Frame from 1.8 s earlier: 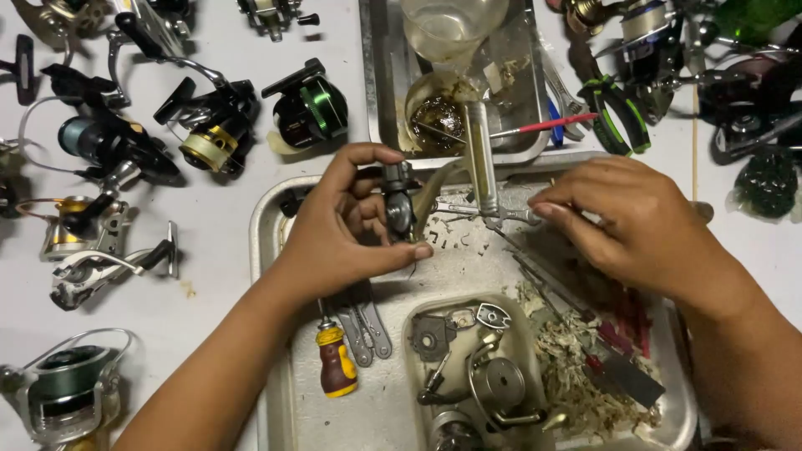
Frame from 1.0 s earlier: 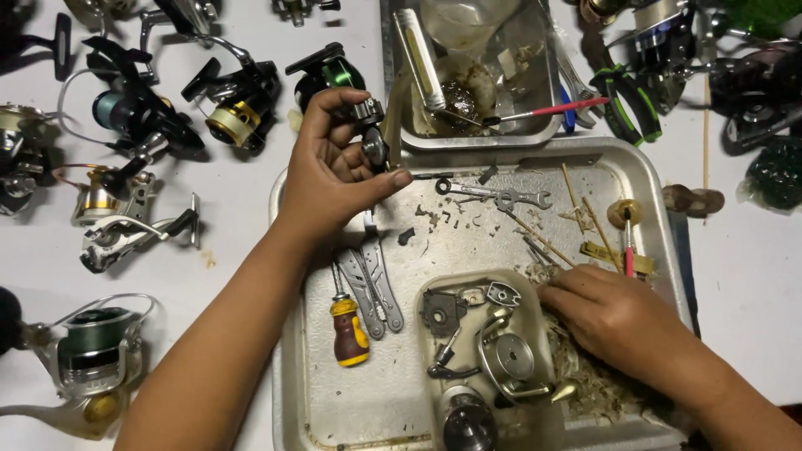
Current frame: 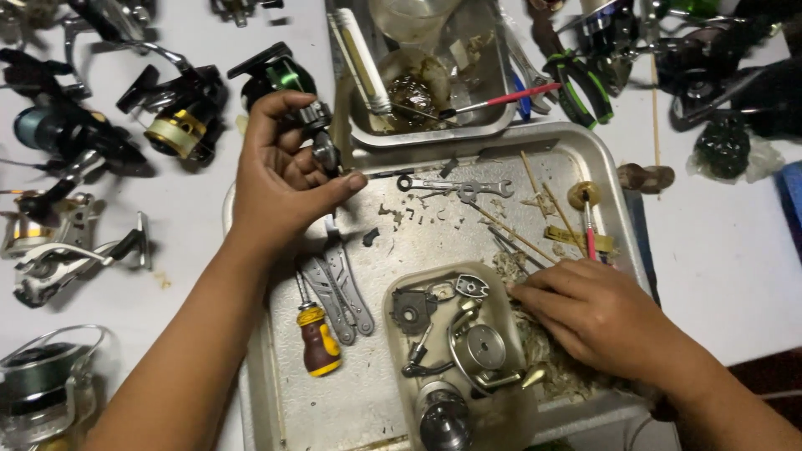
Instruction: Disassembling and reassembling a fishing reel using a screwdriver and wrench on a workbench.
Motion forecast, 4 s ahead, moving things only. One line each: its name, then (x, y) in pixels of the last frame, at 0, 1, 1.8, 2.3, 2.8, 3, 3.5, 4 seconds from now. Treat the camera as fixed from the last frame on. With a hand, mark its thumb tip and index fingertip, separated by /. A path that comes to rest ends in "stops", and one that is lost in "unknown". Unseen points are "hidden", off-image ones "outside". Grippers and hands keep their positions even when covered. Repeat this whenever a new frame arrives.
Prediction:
fishing reel body with gold stem: (326, 144) (361, 144) (379, 174) (399, 196) (401, 197) stops
long screwdriver with clear and red handle: hidden (575, 286) (726, 52) (584, 80) (525, 115) (517, 117) (489, 131) (449, 130)
left hand: (360, 181)/(311, 107) (391, 184)/(350, 110) (399, 223)/(384, 142) (409, 245)/(411, 163) (411, 246)/(413, 163) (411, 246)/(413, 165) stops
right hand: (532, 309)/(515, 291) (592, 325)/(576, 284) (755, 46)/(712, 38) (555, 101)/(555, 82) (506, 130)/(500, 126) (498, 134)/(498, 125) (484, 153)/(478, 152) (447, 156)/(444, 135)

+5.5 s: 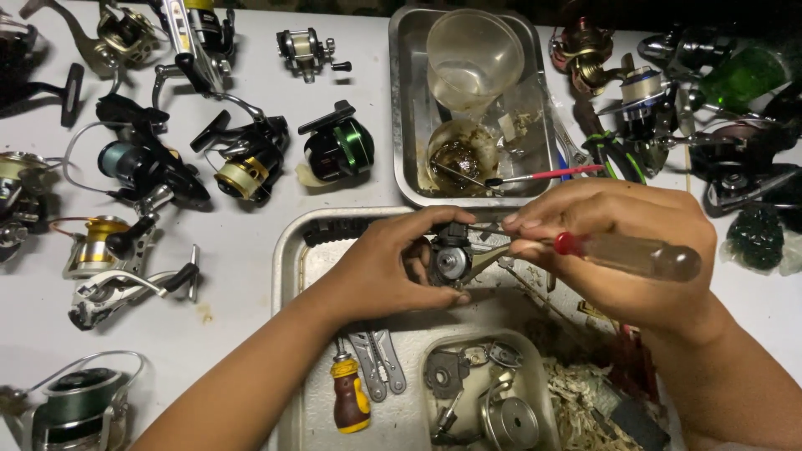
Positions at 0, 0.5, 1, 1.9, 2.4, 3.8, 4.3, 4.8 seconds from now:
fishing reel body with gold stem: (455, 257) (452, 257) (448, 248) (450, 241) (450, 239) (453, 238) (457, 244) (450, 231)
long screwdriver with clear and red handle: (565, 243) (551, 245) (597, 271) (609, 318) (605, 319) (588, 326) (592, 329) (629, 349)
left hand: (462, 307)/(473, 223) (456, 297)/(469, 222) (453, 282)/(459, 213) (451, 266)/(458, 210) (447, 262)/(457, 215) (446, 248)/(465, 224) (447, 251)/(468, 235) (463, 261)/(450, 198)
right hand: (510, 258)/(540, 247) (522, 264)/(619, 210) (608, 314)/(614, 262) (595, 340)/(621, 307) (590, 328)/(609, 298) (591, 345)/(559, 290) (599, 342)/(560, 295) (649, 377)/(611, 316)

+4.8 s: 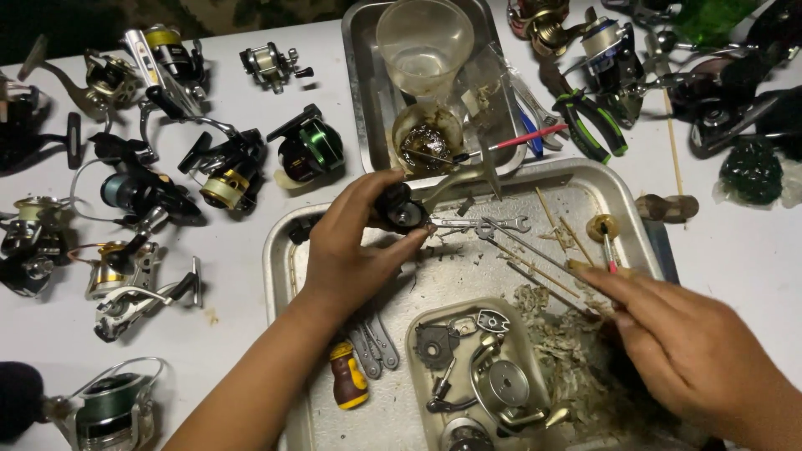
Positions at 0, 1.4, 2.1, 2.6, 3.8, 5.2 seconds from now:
fishing reel body with gold stem: (409, 208) (432, 233) (424, 237) (427, 242) (424, 259) (433, 227)
left hand: (429, 235)/(400, 176) (454, 279)/(427, 181) (451, 272)/(431, 185) (448, 267)/(427, 199) (403, 244)/(417, 225) (451, 271)/(432, 172)
right hand: (626, 323)/(583, 268) (512, 250)/(512, 244) (510, 272)/(509, 265) (510, 275)/(513, 266) (500, 300)/(516, 307) (526, 233)/(530, 231)

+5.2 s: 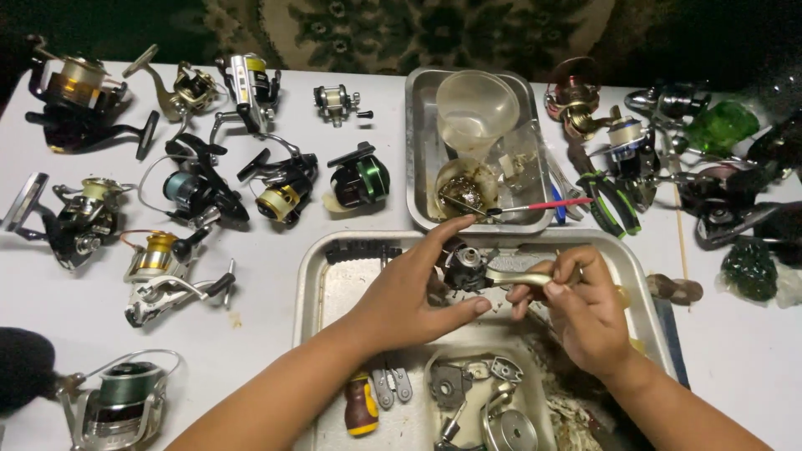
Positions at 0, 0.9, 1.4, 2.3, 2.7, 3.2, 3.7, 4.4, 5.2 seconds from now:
fishing reel body with gold stem: (470, 268) (437, 240) (411, 229) (441, 266) (451, 283) (453, 291) (453, 294) stops
small silver retaining plate with center hole: hidden hidden (508, 278) (520, 255) (468, 268) (459, 280) (460, 283) (476, 265) (462, 289)
left hand: (487, 309)/(477, 219) (434, 247)/(444, 220) (408, 228)/(417, 201) (431, 251)/(449, 250) (452, 302)/(465, 265) (464, 312)/(472, 272) (470, 313)/(474, 279) (468, 314)/(473, 282) (469, 318)/(485, 276)
right hand: (553, 287)/(557, 286) (542, 268)/(540, 217) (516, 278)/(516, 265) (531, 259)/(522, 247) (482, 266)/(471, 248) (476, 280)/(462, 260) (472, 281)/(461, 264) (494, 262)/(482, 245) (473, 274)/(455, 272)

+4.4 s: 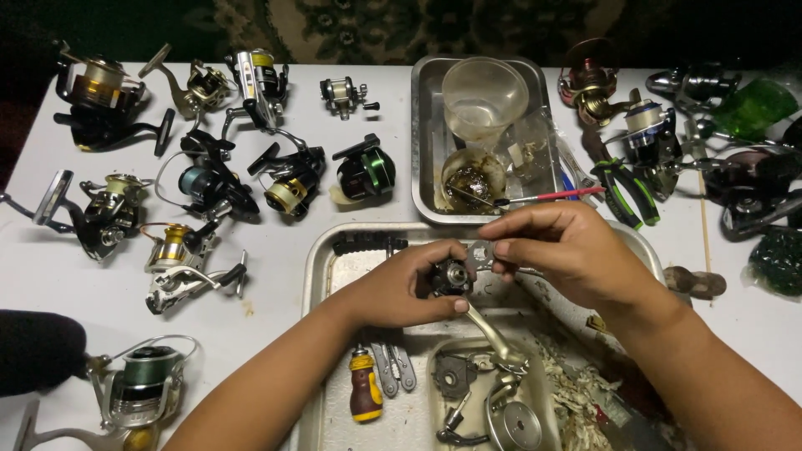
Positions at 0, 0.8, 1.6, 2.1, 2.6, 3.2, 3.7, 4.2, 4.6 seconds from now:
fishing reel body with gold stem: (452, 281) (454, 286) (459, 287) (461, 288) (466, 295) (467, 295) (468, 293) (467, 290) (455, 269)
small silver retaining plate with center hole: (480, 254) (463, 278) (462, 281) (465, 280) (468, 287) (471, 289) (471, 287) (470, 285) (454, 257)
left hand: (470, 303)/(476, 271) (471, 307)/(488, 266) (461, 299)/(475, 280) (459, 286)/(484, 263) (461, 294)/(489, 270) (463, 293)/(489, 274) (464, 292)/(493, 272) (460, 289)/(491, 270) (446, 262)/(474, 257)
right hand: (499, 251)/(486, 234) (475, 263)/(456, 261) (470, 302)/(458, 259) (472, 305)/(456, 256) (475, 305)/(455, 265) (478, 303)/(456, 265) (479, 303)/(457, 261) (475, 301)/(456, 261) (522, 216)/(519, 206)

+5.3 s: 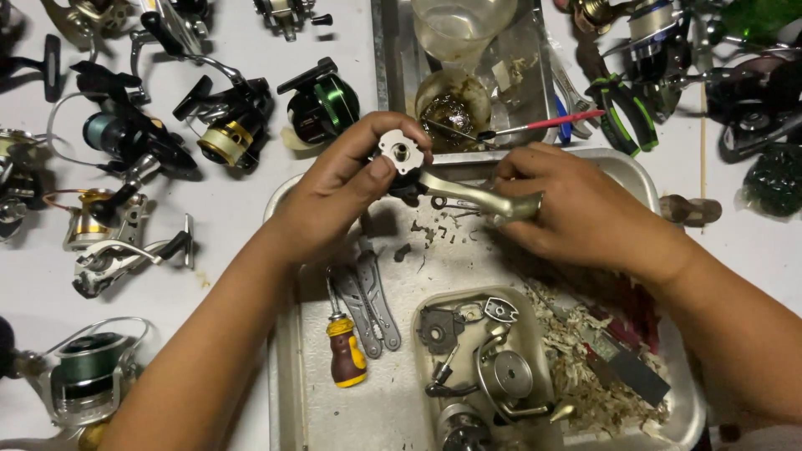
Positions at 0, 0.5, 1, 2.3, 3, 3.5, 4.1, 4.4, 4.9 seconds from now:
fishing reel body with gold stem: (411, 175) (416, 180) (425, 196) (418, 190) (418, 191) (418, 189) (432, 194) (424, 186) (409, 177)
small silver retaining plate with center hole: (401, 152) (411, 168) (423, 187) (424, 178) (424, 178) (422, 176) (433, 184) (426, 175) (414, 163)
left hand: (390, 162)/(426, 142) (401, 180)/(430, 160) (412, 197)/(440, 173) (417, 191)/(446, 163) (415, 193)/(445, 163) (415, 190)/(441, 157) (426, 199)/(452, 168) (420, 189)/(444, 157) (410, 179)/(434, 146)
right hand: (493, 226)/(487, 207) (503, 258)/(499, 245) (506, 257)/(512, 231) (445, 202)/(447, 179) (439, 192)/(444, 182) (446, 187)/(449, 179) (478, 168)/(473, 177) (446, 185)/(446, 178) (431, 184)/(433, 177)

